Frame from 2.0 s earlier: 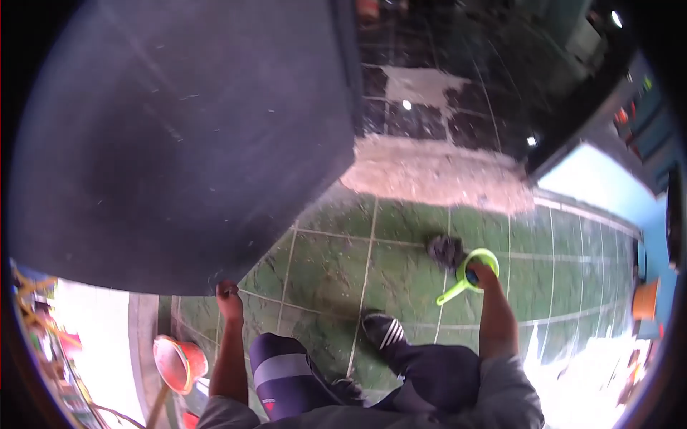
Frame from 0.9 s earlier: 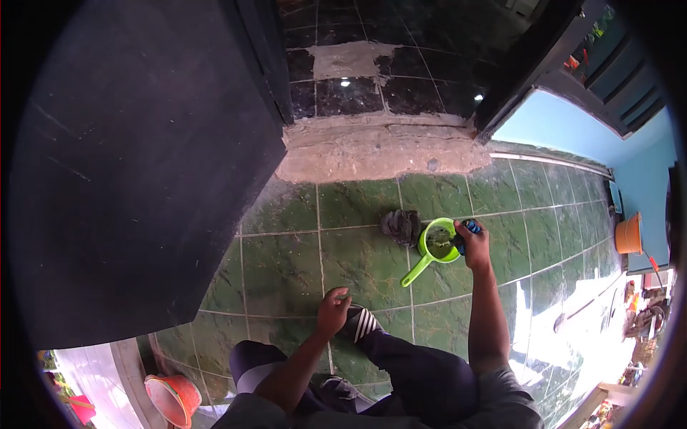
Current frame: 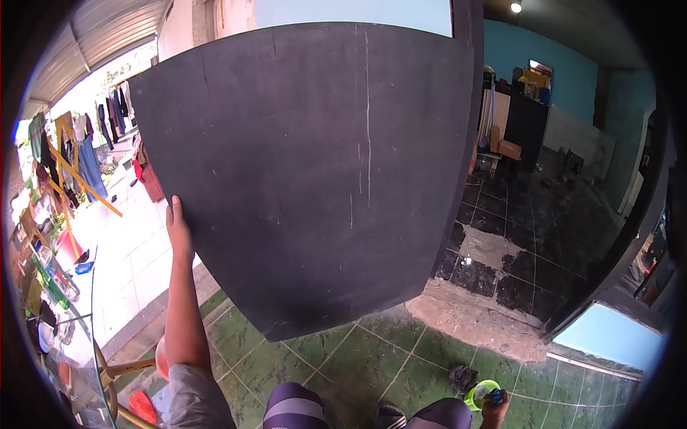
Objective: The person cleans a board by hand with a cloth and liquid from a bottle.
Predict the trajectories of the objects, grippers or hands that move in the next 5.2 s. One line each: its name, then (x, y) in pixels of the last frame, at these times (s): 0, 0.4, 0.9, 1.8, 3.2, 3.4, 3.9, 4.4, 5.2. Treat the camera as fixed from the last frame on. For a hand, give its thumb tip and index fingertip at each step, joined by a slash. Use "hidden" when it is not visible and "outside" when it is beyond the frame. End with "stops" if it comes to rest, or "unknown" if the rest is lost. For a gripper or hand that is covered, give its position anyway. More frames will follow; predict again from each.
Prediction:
blue patterned cloth: (495, 397) (501, 349) (483, 194) (454, 88) (428, 25) (112, 52) (105, 58) (74, 92) (172, 259)
large black board: (306, 172) (295, 172) (285, 173) (279, 178) (269, 178) (280, 183) (279, 190) (289, 199) (289, 180)
left hand: (173, 197)/(180, 196) (152, 220)/(161, 215) (138, 243)/(157, 230) (134, 263)/(151, 249) (137, 257)/(153, 244) (140, 254)/(157, 244) (140, 246)/(159, 242) (143, 242)/(160, 251) (120, 263)/(156, 226)
right hand: (505, 391)/(500, 390) (499, 354)/(503, 341) (473, 197)/(489, 188) (445, 68)/(460, 69) (413, 26)/(435, 22) (131, 81)/(131, 41) (102, 75)/(107, 39) (69, 99)/(83, 85) (172, 275)/(154, 270)

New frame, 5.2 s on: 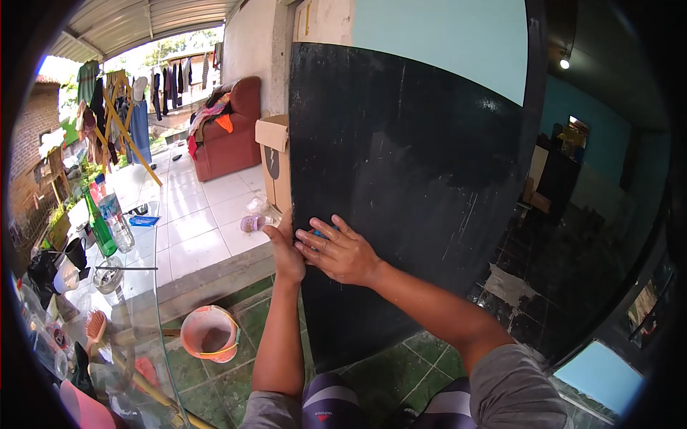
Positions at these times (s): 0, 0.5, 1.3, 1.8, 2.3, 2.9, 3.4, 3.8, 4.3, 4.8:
blue patterned cloth: (320, 233) (494, 106) (460, 96) (538, 109) (535, 123) (530, 165) (487, 265) (517, 224) (446, 315) (471, 319)
large black board: (397, 193) (392, 191) (399, 185) (391, 183) (400, 179) (396, 173) (401, 176) (402, 179) (402, 176) (402, 182)
left hand: (259, 224)/(296, 201) (265, 231)/(306, 201) (273, 225)/(271, 219) (254, 231)/(239, 220) (260, 213)/(258, 202) (259, 207)/(255, 195) (268, 203)/(264, 194) (262, 196)/(253, 189) stops
right hand: (312, 246)/(297, 239) (483, 97)/(491, 94) (467, 117)/(471, 105) (530, 106)/(530, 101) (535, 134)/(536, 127) (520, 170)/(525, 170) (484, 263)/(487, 263) (509, 201)/(512, 203) (448, 301)/(447, 304) (466, 314)/(466, 313)

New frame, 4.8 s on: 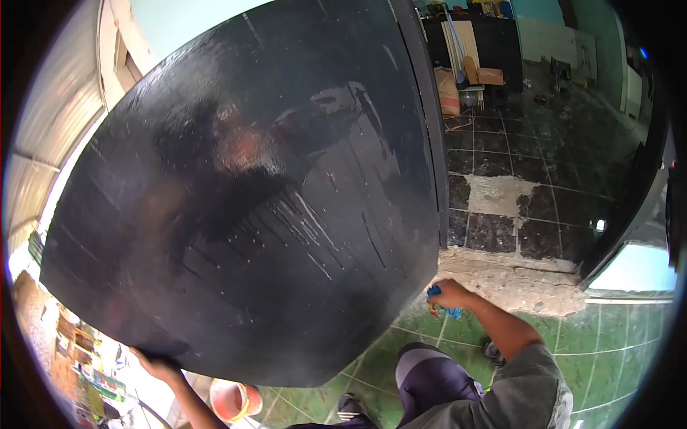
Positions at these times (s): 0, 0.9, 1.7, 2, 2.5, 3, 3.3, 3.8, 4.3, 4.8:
blue patterned cloth: (441, 301) (358, 97) (402, 77) (417, 209) (322, 29) (236, 287) (404, 138) (190, 248) (174, 228) (424, 130)
large black board: (258, 198) (247, 205) (250, 195) (249, 201) (236, 212) (237, 214) (230, 221) (233, 225) (241, 216) (230, 208)
left hand: (130, 347)/(129, 331) (139, 351)/(136, 340) (133, 347)/(132, 334) (135, 348)/(133, 336) (139, 350)/(138, 337) (135, 358)/(132, 347) (133, 363)/(130, 348) (133, 371)/(130, 356) (132, 376)/(130, 357) (128, 384)/(125, 362)
right hand: (430, 301)/(433, 294) (350, 131)/(366, 106) (388, 91)/(401, 71) (398, 209)/(416, 198) (314, 67)/(326, 43) (255, 299)/(241, 284) (388, 140)/(406, 126) (214, 262)/(199, 242) (195, 234)/(163, 211) (420, 120)/(423, 119)

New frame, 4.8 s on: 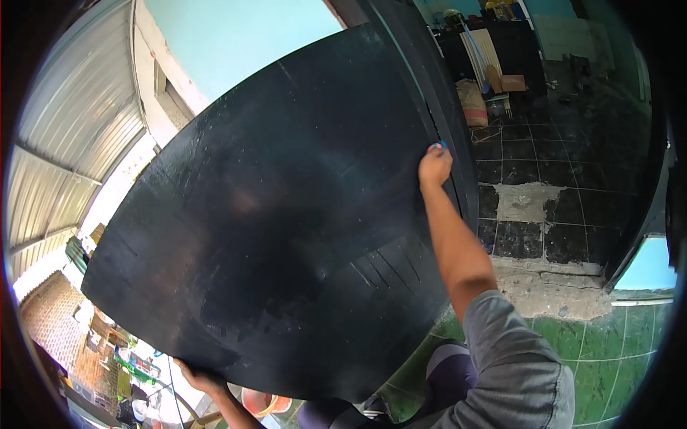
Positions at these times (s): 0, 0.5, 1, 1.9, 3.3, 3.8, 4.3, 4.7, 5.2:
blue patterned cloth: (439, 148) (431, 176) (283, 248) (448, 226) hidden hidden (407, 339) (444, 293) (447, 296)
large black board: (279, 220) (305, 211) (303, 206) (308, 217) hidden hidden (337, 245) (325, 246) (322, 278)
left hand: (175, 361)/(175, 344) (172, 355)/(173, 341) (171, 344)/(172, 332) (172, 334)/(170, 326) unknown
right hand: (435, 140)/(438, 138) (431, 183)/(436, 169) (303, 269)/(295, 248) (443, 233)/(448, 224) unknown

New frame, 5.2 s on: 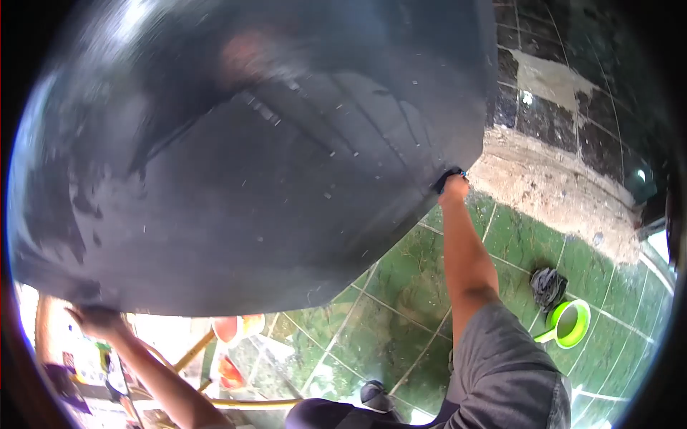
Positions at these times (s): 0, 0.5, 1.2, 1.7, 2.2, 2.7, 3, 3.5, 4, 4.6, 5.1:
blue patterned cloth: (455, 176) (163, 282) (88, 281) (211, 281) hidden (67, 317) (92, 324) (34, 292) (304, 194) (211, 258) (179, 310)
large black board: (252, 145) (217, 145) (120, 201) (119, 209) (98, 227) (96, 248) (104, 260) (122, 259) (147, 241) (191, 192) (207, 180)
left hand: (70, 308)/(73, 284) (144, 317)/(150, 289) (147, 326)/(153, 293) (152, 318)/(161, 288) (151, 322)/(156, 296) (153, 319)/(162, 311) (152, 321)/(160, 310) (153, 321)/(160, 309) (155, 326)/(166, 310) (155, 338)/(157, 307) (154, 343)/(158, 310)
right hand: (455, 172)/(459, 168) (200, 282)/(176, 274) (102, 278)/(88, 282) (231, 287)/(214, 286) unknown

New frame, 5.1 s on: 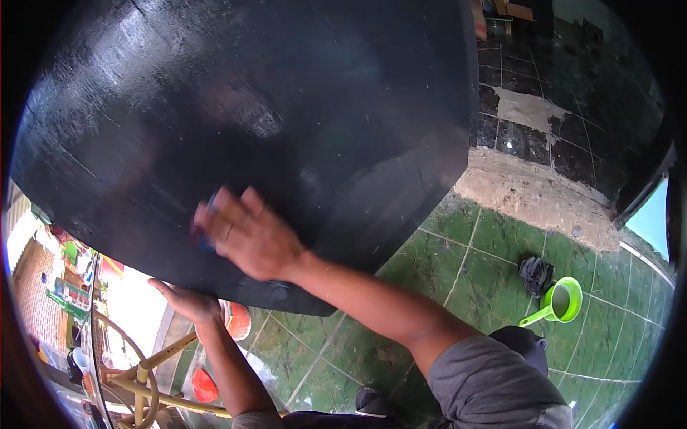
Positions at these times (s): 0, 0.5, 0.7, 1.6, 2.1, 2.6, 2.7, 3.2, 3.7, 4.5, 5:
blue patterned cloth: (206, 225) (404, 161) (251, 287) (431, 183) (362, 259) (446, 195) (425, 208) (424, 131) (347, 161) (363, 169) (317, 286)
large black board: (258, 129) (248, 148) (259, 144) (282, 169) (293, 165) (304, 158) (305, 159) (301, 156) (301, 149) (279, 177) (262, 190)
left hand: (150, 281)/(164, 251) (148, 281)/(158, 250) (147, 278)/(159, 249) (150, 274)/(160, 253) (150, 268)/(159, 246) (155, 260)/(160, 240) (156, 259)/(161, 240) (155, 259)/(161, 239) (156, 259)/(162, 240) (153, 271)/(164, 249) (155, 282)/(166, 253)
right hand: (238, 242)/(223, 214) (378, 171)/(396, 157) (276, 270)/(274, 251) (421, 186)/(432, 179) (355, 255)/(372, 250) (435, 182)/(445, 183) (407, 201)/(422, 196) (416, 135)/(429, 124) (336, 198)/(336, 182) (361, 178)/(378, 159) (307, 297)/(315, 278)

